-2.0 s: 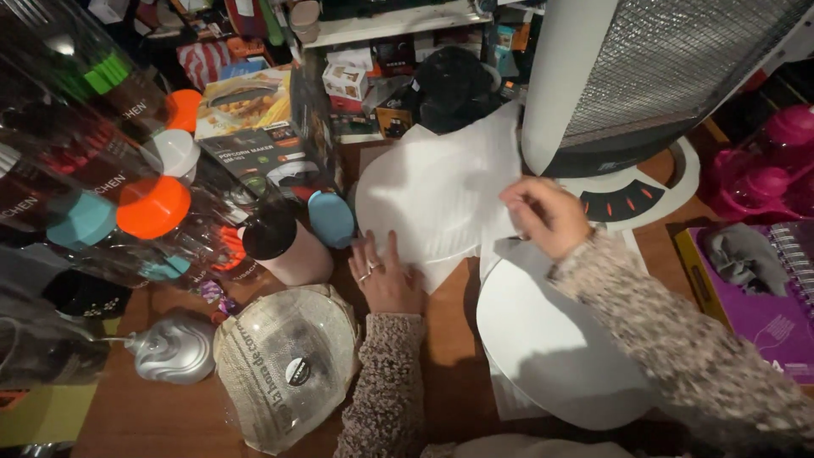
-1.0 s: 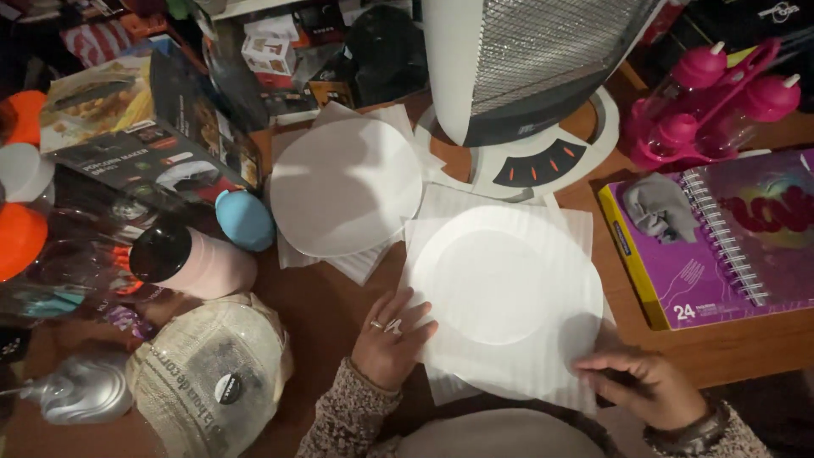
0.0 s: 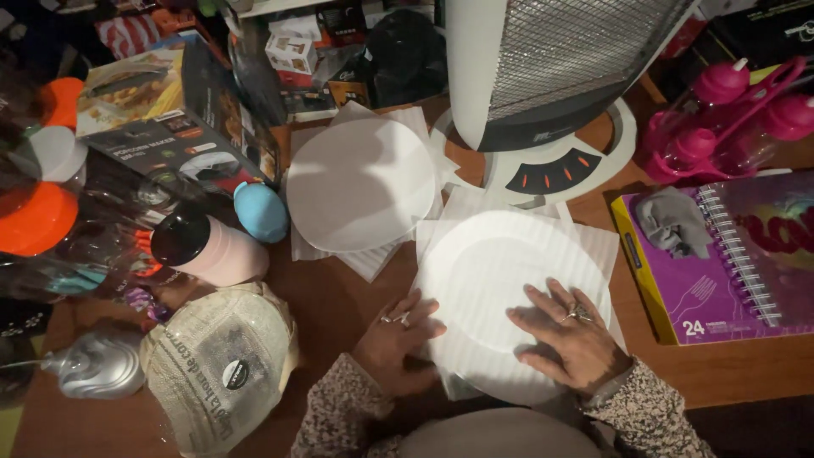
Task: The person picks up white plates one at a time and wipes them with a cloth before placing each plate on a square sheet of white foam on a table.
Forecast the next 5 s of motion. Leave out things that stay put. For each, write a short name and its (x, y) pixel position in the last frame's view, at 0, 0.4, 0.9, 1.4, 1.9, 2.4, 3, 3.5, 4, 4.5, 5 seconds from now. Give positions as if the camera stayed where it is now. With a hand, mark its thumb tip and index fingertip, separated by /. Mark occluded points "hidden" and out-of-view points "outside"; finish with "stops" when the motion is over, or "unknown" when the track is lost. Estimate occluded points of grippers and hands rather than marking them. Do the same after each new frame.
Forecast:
left hand: (434, 370)/(441, 327) (488, 360)/(479, 307) (498, 360)/(495, 302) (498, 362)/(495, 299) (498, 357)/(493, 299) (499, 361)/(494, 298) (498, 359)/(494, 301) (498, 359)/(495, 297) (497, 361)/(495, 301) (499, 363)/(491, 292) (489, 359)/(467, 266)
right hand: (521, 360)/(513, 313) (521, 360)/(513, 313) (547, 351)/(543, 340) (492, 291)/(470, 263) (488, 277)/(477, 243) (492, 272)/(497, 247) (501, 277)/(506, 231) (502, 281)/(512, 251) (505, 289)/(507, 258) (506, 298)/(518, 250) (487, 330)/(497, 260)

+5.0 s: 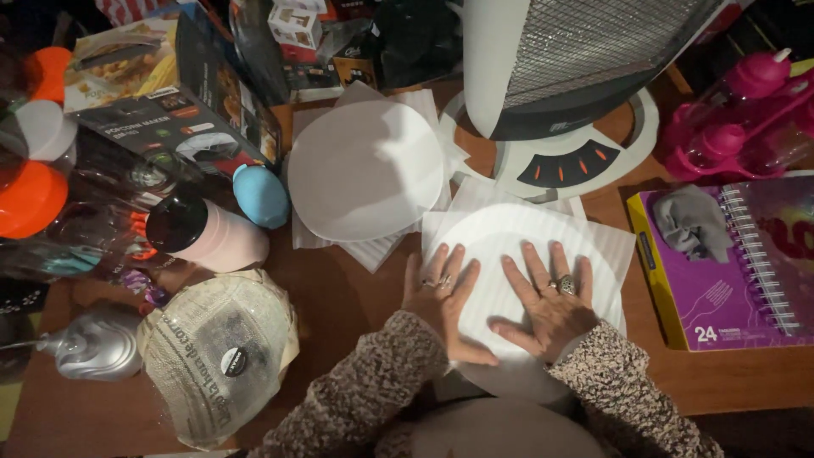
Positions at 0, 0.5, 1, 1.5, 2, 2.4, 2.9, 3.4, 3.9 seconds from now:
left hand: (493, 361)/(474, 264) (477, 369)/(445, 262) (476, 373)/(444, 264) (462, 306)/(467, 287) (469, 315)/(475, 297) (475, 309)/(478, 291) (473, 295)/(476, 287) (469, 291)/(468, 285) (467, 290)/(468, 285)
right hand: (491, 330)/(505, 259) (487, 349)/(503, 255) (488, 347)/(507, 256) (483, 375)/(478, 290) (478, 376)/(474, 294) (478, 374)/(477, 291) (476, 368)/(475, 286) (469, 364)/(470, 286) (460, 369)/(466, 283)

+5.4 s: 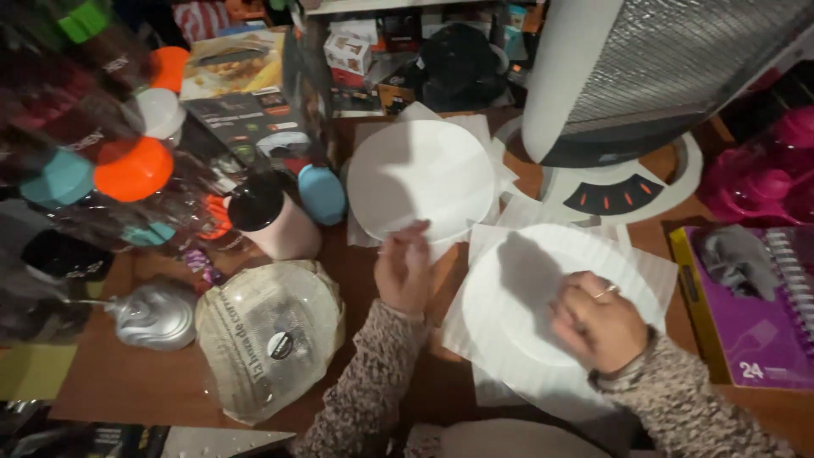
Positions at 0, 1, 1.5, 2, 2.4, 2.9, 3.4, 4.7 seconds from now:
white rounded-square plate: (421, 181) (420, 189) (421, 186) (424, 182) (477, 209) (583, 298) (579, 316) (582, 316)
gray cloth: (740, 265) (740, 265) (740, 265) (740, 265) (740, 265) (740, 265) (740, 265) (752, 253)
left hand: (423, 245)/(423, 243) (396, 242)/(365, 218) (398, 242)/(363, 215) (390, 244)/(358, 217) (378, 235)/(382, 221) (477, 285)/(478, 279) (482, 298)/(482, 287) (476, 272)/(469, 284)
right hand: (551, 314)/(564, 309) (489, 193)/(493, 198) (489, 183)/(492, 189) (487, 182)/(500, 169) (561, 220)/(570, 200) (678, 343)/(680, 317) (661, 352)/(674, 342) (719, 267)/(744, 220)

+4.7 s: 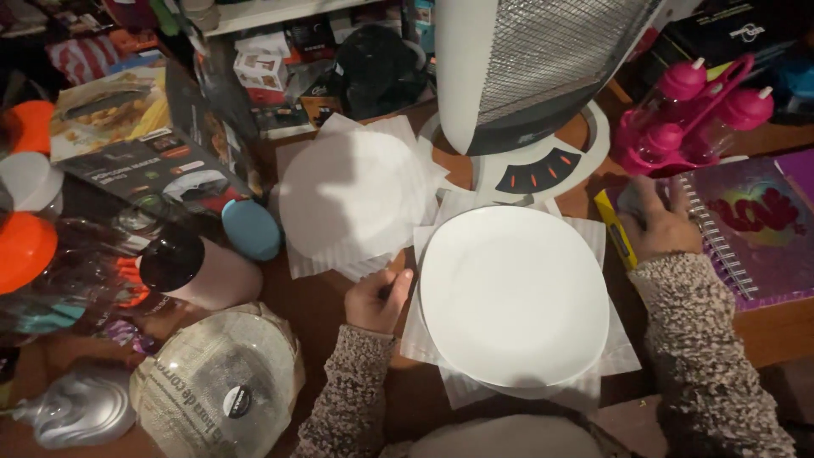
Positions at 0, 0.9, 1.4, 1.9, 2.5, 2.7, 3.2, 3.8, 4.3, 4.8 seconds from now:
gray cloth: (651, 204) (491, 245) (457, 290) (542, 240) (524, 343) (478, 329) (489, 338) (466, 290) (563, 270) (534, 354)
left hand: (405, 278)/(401, 292) (424, 290)/(425, 279) (423, 287)/(423, 277) (430, 294)/(425, 274) (414, 291)/(420, 275) (415, 290)/(421, 275) (425, 291)/(423, 276) (427, 291)/(423, 275) (423, 292)/(421, 275) (421, 295)/(418, 279)
right hand: (626, 223)/(638, 176) (486, 273)/(456, 238) (465, 307)/(436, 302) (542, 255)/(512, 242) (547, 379)/(521, 385) (505, 352)/(462, 362) (503, 364)/(467, 367) (473, 312)/(446, 306) (575, 284)/(537, 276) (558, 392)/(521, 385)

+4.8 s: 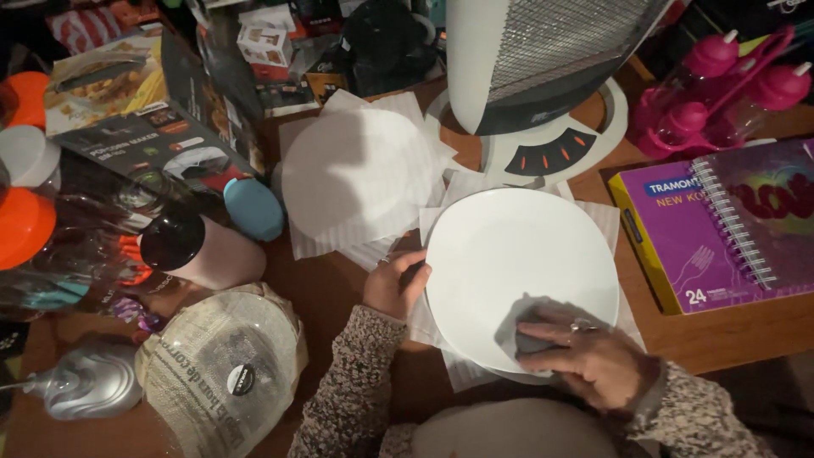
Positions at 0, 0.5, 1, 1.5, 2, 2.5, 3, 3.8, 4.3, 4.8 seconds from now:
gray cloth: (541, 335) (569, 244) (468, 239) (550, 219) (661, 207) (674, 212) (688, 217) stops
square white foam sheet: (356, 174) (356, 174) (356, 174) (356, 174) (356, 174) (356, 174) (352, 179) (316, 178) (359, 191) (510, 247)
left hand: (427, 273)/(425, 257) (432, 274)/(429, 257) (434, 274)/(429, 258) (431, 273)/(428, 258) (425, 274)/(426, 253) (426, 270)/(423, 254) (333, 252)/(291, 230) (367, 263)/(323, 220) (481, 433)/(446, 288) (480, 435)/(513, 367)
right hand: (563, 372)/(526, 364) (578, 266)/(543, 258) (466, 260)/(437, 255) (551, 241)/(516, 229) (672, 226)/(644, 205) (611, 227)/(614, 195) (507, 265)/(494, 229) (518, 282)/(506, 246) (485, 352)/(474, 331) (595, 283)/(601, 268)

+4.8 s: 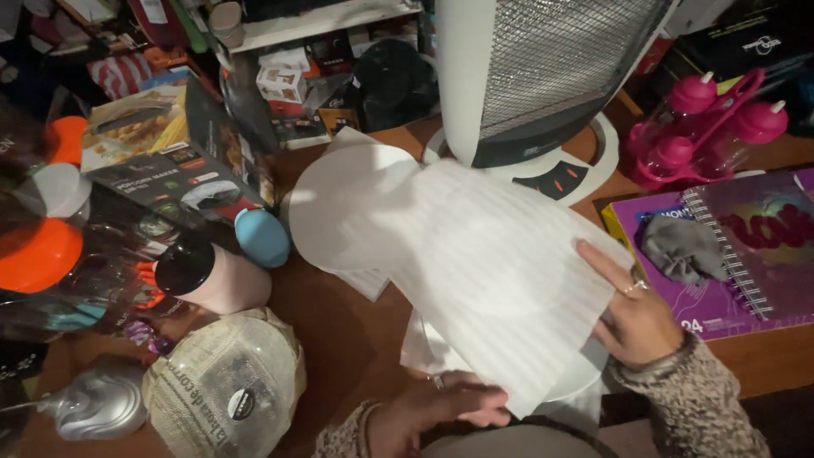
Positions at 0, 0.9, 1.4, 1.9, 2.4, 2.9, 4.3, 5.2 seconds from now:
square white foam sheet: (499, 277) (514, 300) stops
left hand: outside/(497, 396) (436, 376)/(448, 349) (467, 386)/(465, 381) (488, 374)/(477, 382) (512, 395)/(498, 378) (512, 397)/(488, 378) stops
right hand: (587, 314)/(592, 299) (592, 350)/(600, 334) (560, 366)/(545, 334) (551, 340)/(539, 307) (533, 352)/(507, 320) (504, 330)/(483, 307) (484, 318)/(472, 291) (512, 321)/(503, 279)

